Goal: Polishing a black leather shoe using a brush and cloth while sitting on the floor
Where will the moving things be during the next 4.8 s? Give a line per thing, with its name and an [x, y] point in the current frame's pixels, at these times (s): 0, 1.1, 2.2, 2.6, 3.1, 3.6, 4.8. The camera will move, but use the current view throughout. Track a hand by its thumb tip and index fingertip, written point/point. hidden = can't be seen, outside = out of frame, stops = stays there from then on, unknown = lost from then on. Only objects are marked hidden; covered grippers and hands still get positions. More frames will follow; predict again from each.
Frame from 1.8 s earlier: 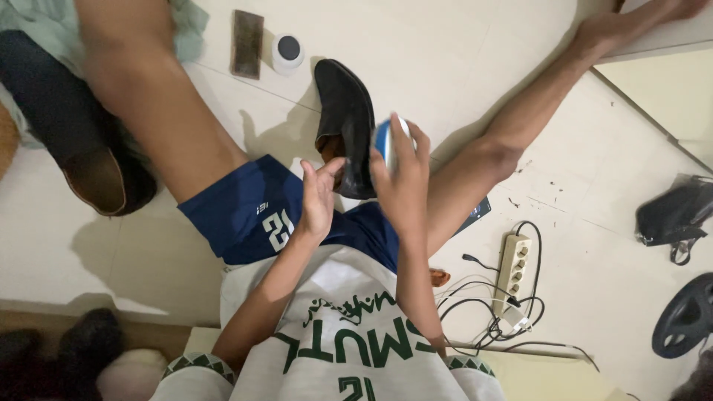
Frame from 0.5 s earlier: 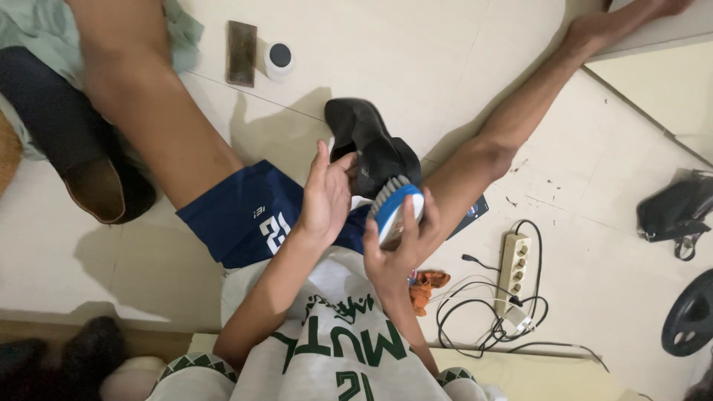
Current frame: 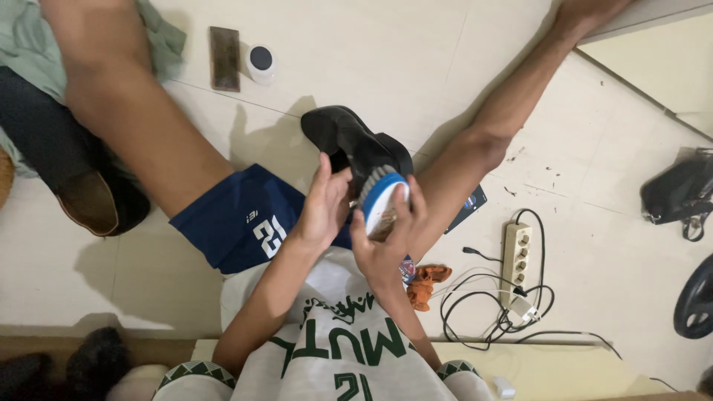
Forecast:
black leather shoe: [354, 145] [347, 139] [350, 139] [343, 137] [349, 138] [338, 132] [325, 173]
blue and white scrub brush: [383, 202] [361, 205] [355, 210] [374, 171] [356, 205] [362, 180] [365, 197]
left hand: [320, 156]/[385, 164] [283, 158]/[364, 160] [282, 155]/[367, 162] [297, 159]/[380, 180] [281, 152]/[369, 170] [277, 155]/[372, 178] [270, 195]/[326, 203]
right hand: [359, 210]/[401, 186] [340, 217]/[362, 188] [333, 219]/[354, 193] [347, 178]/[378, 145] [333, 214]/[361, 183] [341, 191]/[375, 151] [359, 211]/[366, 176]

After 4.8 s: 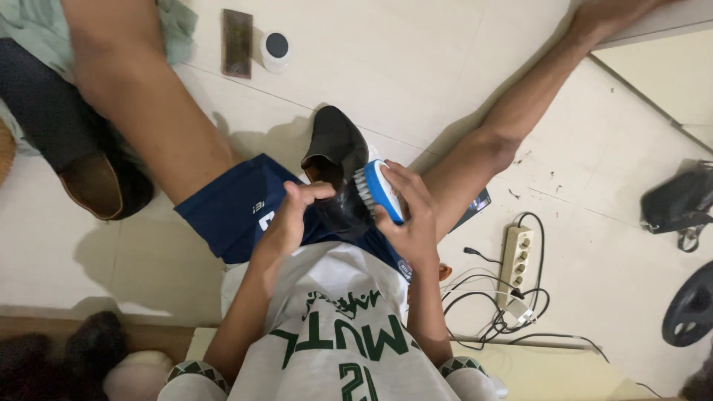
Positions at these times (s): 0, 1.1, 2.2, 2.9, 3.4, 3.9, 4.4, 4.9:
black leather shoe: [338, 165] [343, 164] [353, 162] [349, 159] [348, 155] [346, 152] [344, 151] [337, 152]
blue and white scrub brush: [380, 192] [374, 193] [395, 196] [393, 195] [394, 188] [391, 196] [382, 201] [378, 168]
left hand: [281, 183]/[337, 195] [339, 235]/[331, 227] [370, 239]/[374, 236] [368, 235]/[373, 226] [368, 232]/[374, 224] [369, 229]/[377, 218] [366, 225]/[377, 216] [366, 227]/[371, 221]
right hand: [373, 205]/[382, 170] [365, 201]/[380, 169] [405, 179]/[404, 159] [403, 177]/[399, 159] [405, 176]/[409, 151] [396, 190]/[410, 159] [386, 197]/[401, 168] [378, 165]/[389, 138]

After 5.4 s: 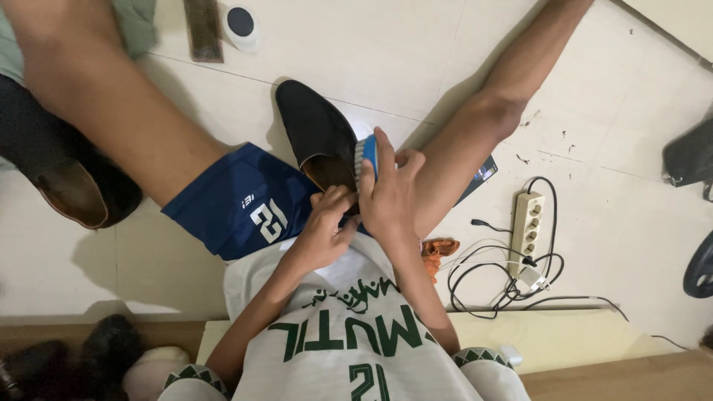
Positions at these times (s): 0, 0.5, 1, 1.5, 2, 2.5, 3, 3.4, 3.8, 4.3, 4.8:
black leather shoe: [320, 143] [317, 138] [312, 136] [307, 135] [307, 142] [300, 140] [299, 139] [296, 137] [303, 142] stops
blue and white scrub brush: [368, 162] [375, 183] [368, 168] [366, 177] [376, 171] [363, 183] [361, 166] [359, 170] [373, 146] [401, 187] [397, 180]
left hand: [360, 215]/[368, 208] [358, 211]/[364, 198] [353, 211]/[358, 203] [349, 207]/[349, 202] [347, 211]/[349, 198] [345, 210]/[351, 198] [347, 212]/[350, 201] [346, 211]/[347, 202] [349, 213]/[351, 205] [350, 208]/[354, 197] [352, 213]/[352, 197]
right hand: [366, 162]/[380, 130] [371, 191]/[386, 153] [355, 175]/[368, 134] [353, 186]/[365, 146] [385, 157]/[391, 119] [381, 175]/[381, 136] [381, 162]/[381, 124] [381, 166]/[380, 132] [392, 143]/[403, 114] [397, 197]/[445, 179] [386, 189]/[444, 157]

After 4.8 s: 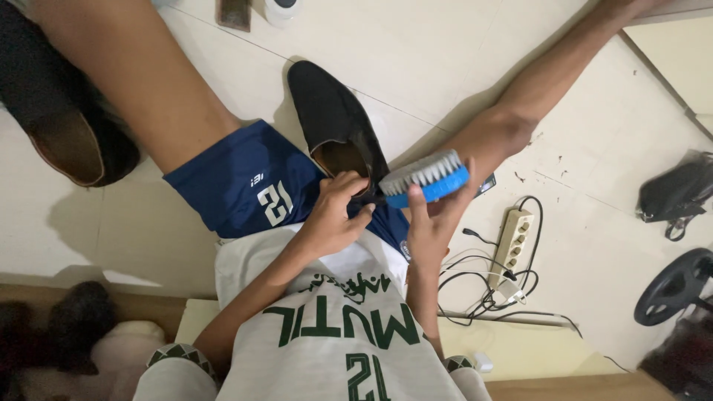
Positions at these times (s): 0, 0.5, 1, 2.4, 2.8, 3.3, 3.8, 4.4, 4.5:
black leather shoe: [335, 128] [329, 126] [332, 97] [320, 90] [347, 77] stops
blue and white scrub brush: [424, 180] [391, 168] [394, 152] [378, 116] [395, 137] [400, 112] [396, 150] [400, 146] [400, 160]
left hand: [372, 208]/[375, 192] [364, 209]/[373, 174] [359, 186]/[346, 141] [319, 119]/[335, 125] [340, 101]/[355, 109] [353, 100]/[365, 106] [353, 101]/[362, 107] [358, 97]/[369, 103] [358, 99]/[369, 105]
right hand: [413, 188]/[475, 164] [397, 158]/[413, 131] [398, 150]/[418, 132] [361, 125]/[383, 94] [379, 142]/[402, 115] [380, 114]/[408, 88] [376, 156]/[402, 130] [384, 150]/[409, 125] [383, 165]/[410, 138]

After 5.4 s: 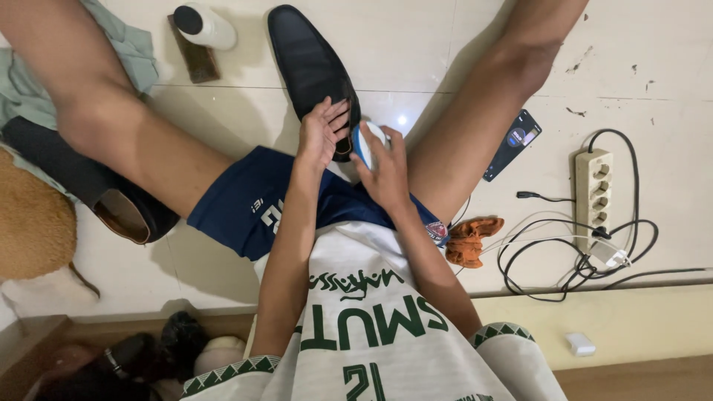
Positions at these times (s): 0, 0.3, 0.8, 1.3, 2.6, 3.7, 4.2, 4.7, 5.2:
blue and white scrub brush: [368, 143] [368, 124] [362, 113] [364, 120] [363, 121] [380, 99] [391, 121] stops
left hand: [328, 96]/[347, 98] [329, 96]/[347, 97] [329, 96]/[348, 98] [331, 96]/[350, 100] [318, 101]/[343, 111] [324, 104]/[355, 121] stops
right hand: [352, 156]/[363, 123] [352, 139]/[357, 104] [356, 135]/[343, 104] [359, 141]/[344, 112] [354, 128]/[369, 98] [387, 87]/[418, 73] [390, 119]/[435, 118] [376, 127]/[428, 110] [372, 131]/[421, 110]

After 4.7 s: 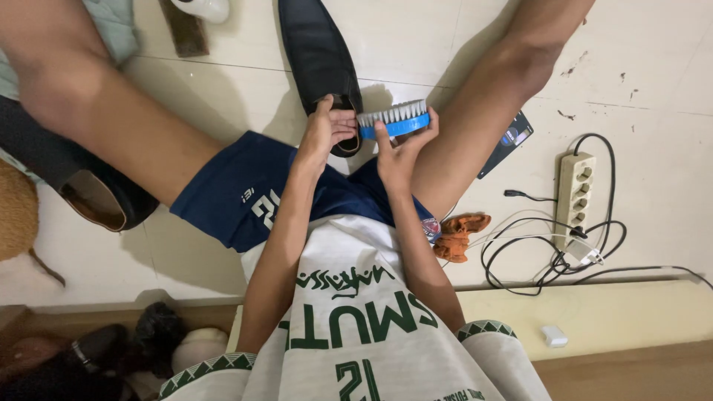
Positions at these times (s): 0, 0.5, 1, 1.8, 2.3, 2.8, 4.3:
blue and white scrub brush: [393, 120] [391, 121] [387, 110] [386, 114] [400, 112] [390, 128] [369, 150]
left hand: [329, 94]/[356, 114] [330, 94]/[357, 112] [324, 91]/[355, 114] [322, 91]/[358, 113] [327, 97]/[358, 118] [362, 102]/[356, 107] [349, 123]/[343, 114]
right hand: [379, 123]/[433, 109] [375, 127]/[427, 108] [366, 114]/[423, 96] [364, 121]/[422, 96] [380, 111]/[437, 101] [387, 127]/[420, 104] [355, 161]/[363, 135]

